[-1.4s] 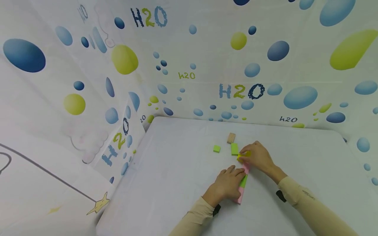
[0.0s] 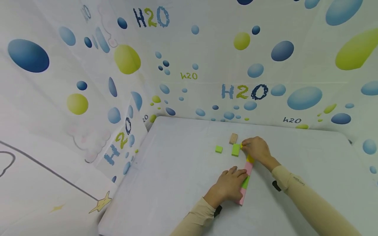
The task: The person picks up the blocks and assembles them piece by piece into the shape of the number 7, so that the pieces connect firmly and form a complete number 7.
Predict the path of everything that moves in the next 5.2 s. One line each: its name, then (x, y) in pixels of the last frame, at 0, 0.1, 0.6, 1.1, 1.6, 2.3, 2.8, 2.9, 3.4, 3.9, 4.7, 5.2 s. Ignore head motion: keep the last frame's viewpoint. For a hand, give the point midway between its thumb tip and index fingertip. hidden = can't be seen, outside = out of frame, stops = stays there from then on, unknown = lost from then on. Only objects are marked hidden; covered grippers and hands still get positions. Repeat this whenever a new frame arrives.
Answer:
small yellow cube block: (242, 146) (242, 146) (244, 143) (246, 142) (245, 142) (248, 142) (250, 143) stops
right hand: (237, 147) (238, 146) (240, 141) (242, 140) (242, 141) (244, 141) (246, 142) (247, 142) stops

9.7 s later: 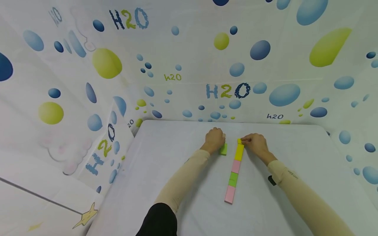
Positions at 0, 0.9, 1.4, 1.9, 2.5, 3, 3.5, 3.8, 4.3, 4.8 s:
natural wood rectangular block: (224, 136) (227, 137) (228, 139) (229, 140) (230, 141) (232, 141) (234, 141) stops
left hand: (217, 136) (220, 137) (221, 137) (222, 138) (224, 139) (227, 140) stops

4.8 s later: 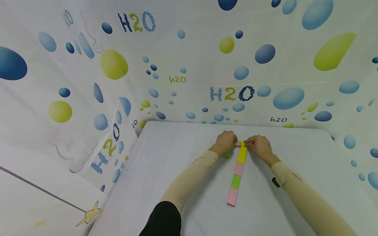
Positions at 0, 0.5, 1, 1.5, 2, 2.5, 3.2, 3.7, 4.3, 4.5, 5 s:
green rectangular block: (227, 154) (227, 154) (227, 154) (227, 154) (226, 150) (226, 147) (222, 146) (221, 144) stops
left hand: (232, 142) (230, 140) (225, 139) (221, 142) (223, 149) (221, 148) (216, 147) (214, 143) (215, 142) stops

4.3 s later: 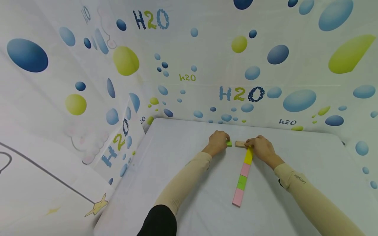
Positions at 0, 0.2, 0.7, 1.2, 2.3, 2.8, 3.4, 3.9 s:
left hand: (223, 142) (223, 142) (224, 142) (226, 142) (227, 143) (226, 143) (222, 141) (215, 148)

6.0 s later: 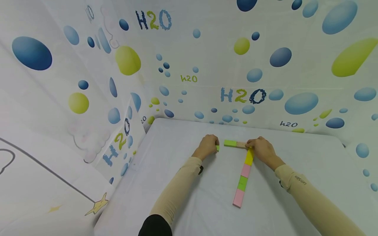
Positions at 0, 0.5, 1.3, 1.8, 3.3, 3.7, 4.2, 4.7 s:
left hand: (212, 148) (213, 146) (215, 144) (216, 143) stops

